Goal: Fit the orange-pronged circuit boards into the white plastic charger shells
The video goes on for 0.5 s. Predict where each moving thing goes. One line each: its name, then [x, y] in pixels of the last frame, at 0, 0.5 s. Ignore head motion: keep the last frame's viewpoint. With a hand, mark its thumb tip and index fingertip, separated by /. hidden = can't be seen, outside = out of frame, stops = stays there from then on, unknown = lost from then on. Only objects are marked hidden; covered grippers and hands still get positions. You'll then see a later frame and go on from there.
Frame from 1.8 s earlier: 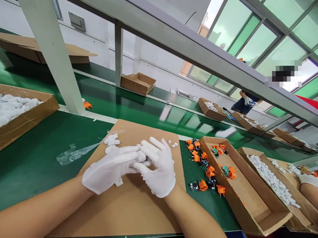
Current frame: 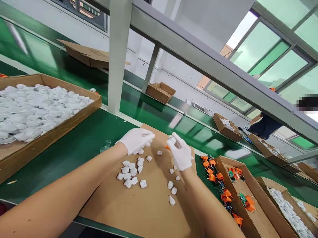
orange-pronged circuit board: [169, 144] [168, 126]
left hand: [156, 137]/[155, 140] [146, 145]/[149, 140]
right hand: [168, 141]/[172, 134] [164, 125]/[167, 125]

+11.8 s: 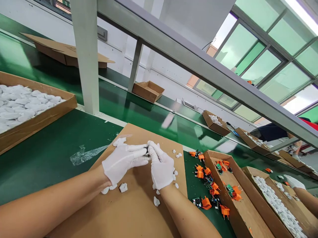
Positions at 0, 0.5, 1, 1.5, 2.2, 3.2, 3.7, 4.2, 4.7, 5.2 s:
right hand: [151, 147]/[147, 140] [143, 157]/[148, 138] [143, 161]/[142, 149] [143, 158]/[152, 136] [148, 151]/[149, 143] [149, 154]/[149, 140] [144, 155]/[148, 142] [146, 154]/[145, 145] [147, 154]/[148, 139] [148, 153]/[148, 143]

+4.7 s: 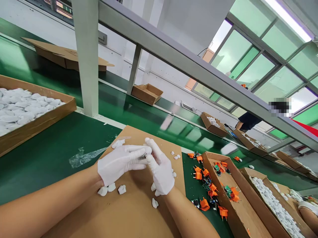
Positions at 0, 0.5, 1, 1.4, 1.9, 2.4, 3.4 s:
orange-pronged circuit board: [146, 156] [146, 158] [148, 156] [151, 161] [146, 160] [148, 158] [152, 148]
small white piece: [148, 150] [148, 151] [148, 152] [149, 156] [150, 157] [150, 158] [148, 151]
right hand: [145, 155]/[147, 140] [147, 154]/[146, 144] [150, 151]/[146, 141] [152, 152]/[144, 145] [148, 154]/[146, 142] [145, 160]/[157, 140] [143, 163]/[158, 141]

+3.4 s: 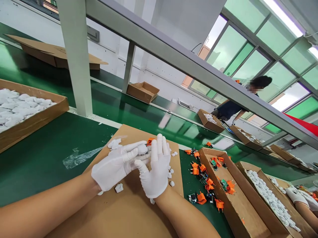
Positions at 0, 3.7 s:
left hand: [143, 149]/[152, 144] [132, 144]/[134, 145]
right hand: [138, 161]/[153, 139] [155, 150]/[158, 152]

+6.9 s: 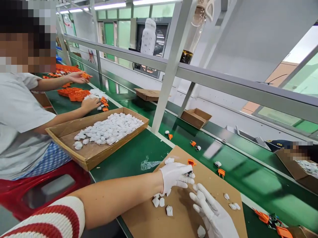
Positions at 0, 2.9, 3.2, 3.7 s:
right hand: [199, 193]/[196, 187] [203, 199]/[205, 179] [202, 193]/[200, 181] [202, 199]/[212, 181]

